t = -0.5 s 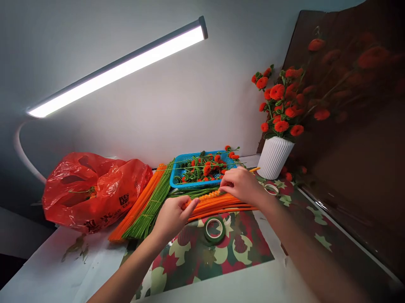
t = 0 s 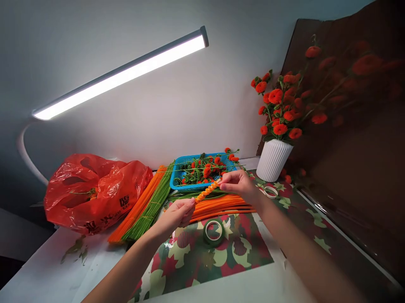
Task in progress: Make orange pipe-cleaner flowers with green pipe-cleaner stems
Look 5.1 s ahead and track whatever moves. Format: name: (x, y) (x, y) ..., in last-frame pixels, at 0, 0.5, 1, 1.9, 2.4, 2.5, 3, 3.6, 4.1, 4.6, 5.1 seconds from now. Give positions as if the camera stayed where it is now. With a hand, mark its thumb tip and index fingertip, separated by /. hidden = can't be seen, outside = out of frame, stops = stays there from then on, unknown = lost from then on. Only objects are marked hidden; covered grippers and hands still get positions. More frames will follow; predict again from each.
orange pipe cleaner coiled on a wooden stick: (208, 191) (209, 203) (204, 190) (200, 195) (201, 196) (196, 187) (205, 202) (201, 192) (207, 201) (201, 190) (208, 204)
left hand: (195, 198)/(185, 213) (199, 207)/(183, 220) (194, 195)/(180, 209) (195, 197)/(186, 214) (198, 199)/(184, 213) (191, 192)/(181, 207) (199, 203)/(185, 215) (193, 196)/(180, 210) (198, 205)/(182, 215) (192, 195)/(180, 211) (199, 207)/(182, 218)
right hand: (220, 188)/(222, 186) (224, 200)/(224, 198) (217, 180)/(217, 185) (203, 195)/(201, 195) (209, 196)/(209, 199) (204, 192)/(200, 191) (212, 195)/(216, 200) (210, 193)/(209, 195) (217, 196)/(219, 196) (213, 189)/(212, 187) (223, 202)/(221, 204)

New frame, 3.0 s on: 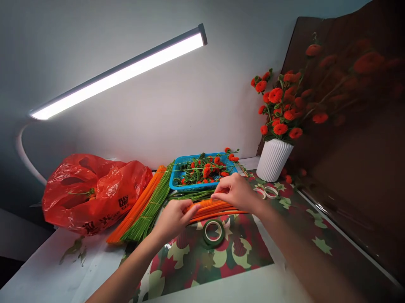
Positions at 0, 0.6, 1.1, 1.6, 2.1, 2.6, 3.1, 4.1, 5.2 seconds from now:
orange pipe cleaner coiled on a wooden stick: (204, 203) (200, 193) (206, 202) (201, 191) (207, 205) (200, 193) (205, 202) (189, 186) (182, 194)
left hand: (198, 204)/(184, 216) (193, 196)/(179, 210) (198, 206)/(181, 216) (191, 195)/(180, 211) (198, 208)/(182, 219) (193, 198)/(180, 212) (196, 204)/(180, 214) (171, 183)/(173, 173) (172, 183)/(183, 180)
right hand: (212, 196)/(215, 201) (209, 193)/(209, 196) (217, 197)/(219, 197) (213, 189)/(211, 187) (222, 203)/(220, 204) (212, 185)/(212, 189) (217, 200)/(217, 201) (201, 209)/(209, 200) (192, 223)/(201, 211)

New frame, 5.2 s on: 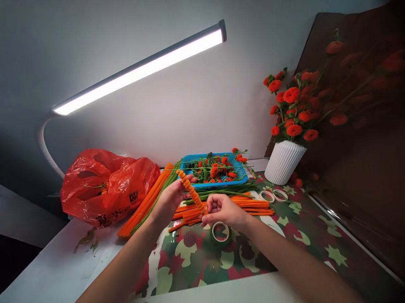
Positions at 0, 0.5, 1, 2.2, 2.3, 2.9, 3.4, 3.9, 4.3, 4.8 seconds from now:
orange pipe cleaner coiled on a wooden stick: (192, 192) (192, 201) (206, 212) (210, 243) (211, 244) (211, 242) (212, 243) (215, 252) (212, 251) (212, 255)
left hand: (182, 180)/(192, 178) (182, 185)/(188, 186) (195, 189)/(198, 193) (206, 243)/(205, 246) (205, 242)/(207, 245) (208, 242)/(205, 245) (208, 242)/(204, 245) (208, 251)/(208, 251) (209, 248)/(204, 258) (208, 251)/(202, 258)
right hand: (202, 222)/(210, 210) (202, 231)/(203, 215) (205, 203)/(199, 215) (213, 242)/(211, 252) (215, 242)/(214, 255) (213, 245)/(211, 249) (215, 244)/(212, 249) (217, 254)/(218, 266) (215, 257)/(221, 269) (213, 257)/(217, 262)

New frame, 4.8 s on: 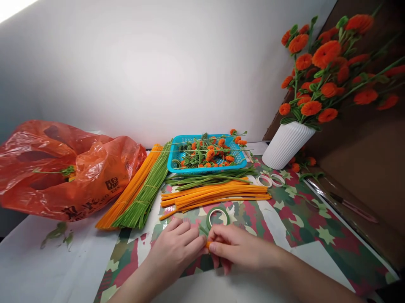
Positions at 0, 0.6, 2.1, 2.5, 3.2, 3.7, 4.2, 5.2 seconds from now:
orange pipe cleaner coiled on a wooden stick: (208, 245) (206, 247) (189, 210) (191, 205) (188, 220) (198, 229) (200, 233) (195, 233)
left hand: (204, 241)/(197, 248) (205, 247)/(199, 249) (162, 201)/(167, 197) (165, 200)/(164, 196) (164, 206)/(169, 208) (188, 220)/(190, 222) (195, 229)/(197, 232) (196, 232)/(197, 221)
right hand: (209, 248)/(214, 252) (206, 255)/(215, 271) (217, 210)/(220, 223) (220, 206)/(222, 203) (205, 240)/(211, 229) (203, 249)/(207, 231) (203, 259)/(205, 231) (210, 257)/(202, 244)

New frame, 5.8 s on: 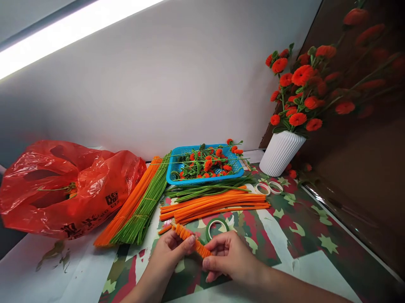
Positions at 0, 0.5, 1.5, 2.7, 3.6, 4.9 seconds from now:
left hand: (195, 235)/(194, 235) (189, 233)/(189, 223) (198, 256)/(202, 247) (196, 255)/(204, 240) (202, 247)/(202, 253) (201, 243)/(201, 239)
right hand: (200, 264)/(205, 249) (201, 264)/(206, 252) (205, 271)/(203, 262) (208, 265)/(203, 267) (200, 259)/(201, 262) (203, 256)/(207, 276)

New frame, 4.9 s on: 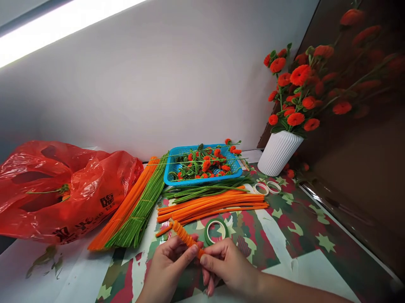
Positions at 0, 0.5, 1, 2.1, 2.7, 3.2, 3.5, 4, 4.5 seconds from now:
left hand: (199, 245)/(199, 240) (195, 252)/(198, 241) (197, 252)/(201, 245) (197, 248)/(192, 250) (198, 254)/(198, 255) (195, 257)/(199, 255) (197, 253)/(198, 259) (189, 245)/(190, 240) (182, 236)/(188, 228)
right hand: (202, 258)/(205, 278) (200, 261)/(201, 276) (199, 258)/(202, 277) (198, 259)/(196, 274) (201, 260)/(199, 277) (205, 257)/(198, 276) (205, 255)/(204, 280) stops

